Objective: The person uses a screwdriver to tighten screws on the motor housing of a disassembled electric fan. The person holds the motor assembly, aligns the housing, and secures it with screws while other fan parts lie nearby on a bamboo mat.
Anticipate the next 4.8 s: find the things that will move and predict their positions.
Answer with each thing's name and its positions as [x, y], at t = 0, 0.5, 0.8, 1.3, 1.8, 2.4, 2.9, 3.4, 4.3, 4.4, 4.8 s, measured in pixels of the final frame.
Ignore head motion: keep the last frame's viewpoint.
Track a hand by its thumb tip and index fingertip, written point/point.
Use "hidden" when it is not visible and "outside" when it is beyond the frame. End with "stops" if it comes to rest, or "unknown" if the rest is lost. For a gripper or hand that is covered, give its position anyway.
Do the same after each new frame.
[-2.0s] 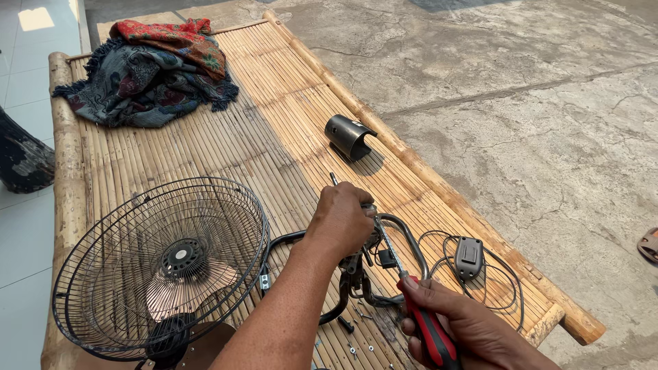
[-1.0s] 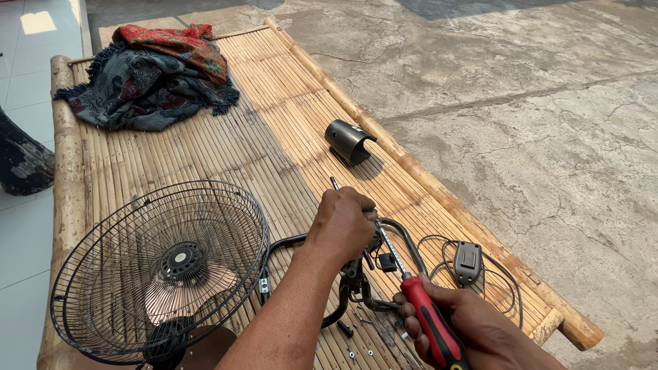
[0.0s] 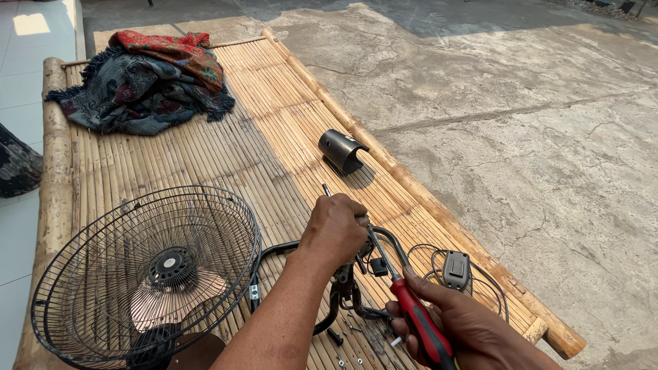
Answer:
right hand: [412, 277]/[399, 295] [407, 274]/[403, 286] [413, 275]/[398, 288] [420, 279]/[406, 291] [422, 276]/[403, 294] [408, 270]/[400, 284] [415, 276]/[404, 285] [421, 274]/[404, 287] [417, 272]/[400, 286] [420, 263]/[404, 285] [421, 260]/[404, 282]

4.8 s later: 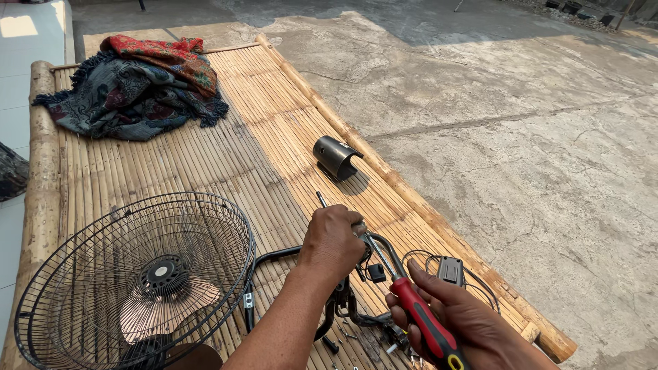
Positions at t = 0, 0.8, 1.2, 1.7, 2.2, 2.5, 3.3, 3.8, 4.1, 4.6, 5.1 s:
red and black screwdriver: [408, 294] [405, 304] [411, 307] [412, 312] [410, 309] [432, 339] outside outside outside outside [451, 287]
silver fan motor on stand: [351, 237] [353, 239] [351, 238] [351, 238] [353, 239] [349, 234] [346, 227] [350, 247] [348, 252] [347, 262] [321, 247]
small silver screw: hidden hidden outside outside outside outside outside outside outside [385, 353] [392, 305]
left hand: [359, 238]/[362, 228] [360, 234]/[363, 224] [359, 237]/[361, 225] [360, 234]/[359, 227] [361, 237]/[363, 232] [327, 226]/[329, 194] [325, 229]/[322, 221] [344, 249]/[331, 235] [338, 250]/[329, 239] [343, 265]/[328, 244] [385, 285]/[380, 279]
right hand: [419, 267]/[402, 289] [391, 277]/[391, 281] [400, 267]/[392, 287] [395, 280]/[387, 270] [404, 281]/[393, 282] [418, 300]/[411, 281] outside/[446, 368] outside outside outside [403, 279]/[400, 283]

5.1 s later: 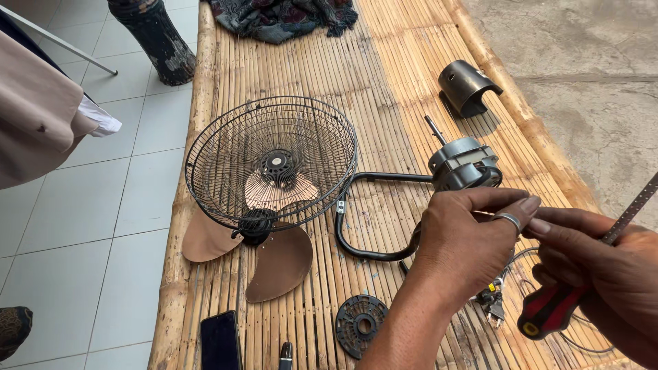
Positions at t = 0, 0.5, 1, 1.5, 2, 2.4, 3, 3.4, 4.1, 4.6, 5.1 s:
red and black screwdriver: [601, 249] outside [616, 250] [549, 280] [541, 264] [554, 250] [519, 258] [494, 276] [483, 292] [486, 295] [483, 288]
small silver screw: [512, 244] [558, 182] [531, 216] [489, 239] [480, 234] [471, 226] [457, 212] [448, 203] [454, 179] [456, 184] hidden
left hand: [533, 205]/[522, 204] [553, 152]/[552, 165] [519, 196]/[506, 205] [467, 224]/[456, 240] [463, 215]/[458, 224] [488, 207]/[477, 221] [461, 201]/[467, 212] [431, 186]/[446, 199] [438, 166]/[448, 177] [444, 171]/[455, 180] [458, 184]/[466, 197]
right hand: [540, 222]/[531, 227] [596, 186]/[590, 187] [546, 219]/[541, 226] [508, 245]/[498, 253] [493, 233]/[481, 245] [510, 225]/[502, 232] [481, 214]/[474, 224] [467, 226]/[462, 232] [469, 265]/[478, 230] [472, 268]/[475, 225] [465, 241]/[472, 196]

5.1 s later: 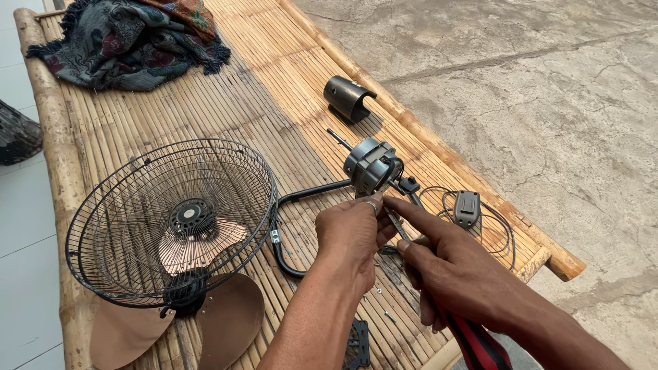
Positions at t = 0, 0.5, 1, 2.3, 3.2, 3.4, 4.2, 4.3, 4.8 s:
red and black screwdriver: [430, 277] [430, 249] [437, 249] [434, 241] [436, 239] [435, 239] [438, 229] [435, 228] [434, 216]
silver fan motor on stand: [372, 165] [372, 165] [379, 165] stops
left hand: [375, 198]/[384, 205] [340, 157]/[341, 157] [331, 175]/[325, 160] [355, 177]/[354, 171] stops
right hand: [402, 245]/[390, 203] [398, 215]/[379, 183] [402, 218]/[377, 187] [400, 219]/[375, 190] [401, 215]/[376, 184] [400, 214]/[375, 184] [397, 213]/[392, 192] [396, 213]/[405, 207] [398, 198]/[402, 217]

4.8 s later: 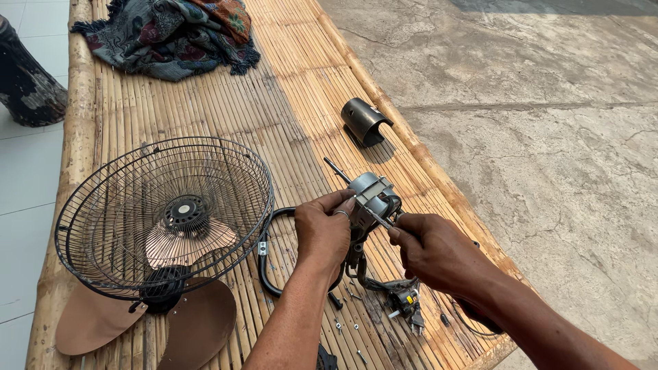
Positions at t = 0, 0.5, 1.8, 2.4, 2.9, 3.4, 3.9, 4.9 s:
right hand: [389, 233]/[391, 253] [381, 232]/[391, 255] [379, 227]/[385, 254] [378, 232]/[392, 252] [384, 220]/[386, 250] stops

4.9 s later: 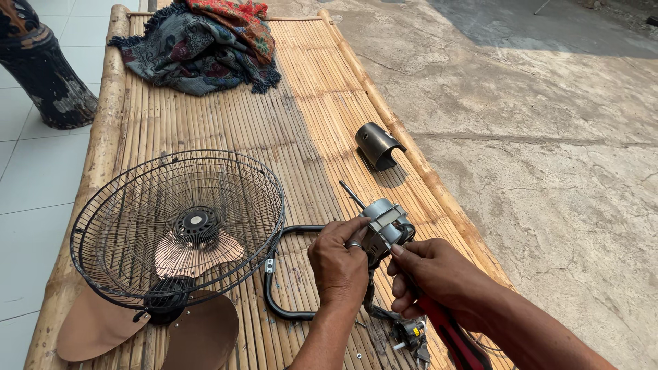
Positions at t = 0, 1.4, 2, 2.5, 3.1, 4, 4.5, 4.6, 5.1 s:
left hand: [357, 235]/[368, 225] [354, 242]/[365, 223] [354, 244]/[365, 223] [356, 239]/[365, 223] [354, 242]/[363, 222] [353, 242]/[362, 223] [353, 242]/[362, 223] [353, 243]/[362, 223] [371, 251]/[361, 210]

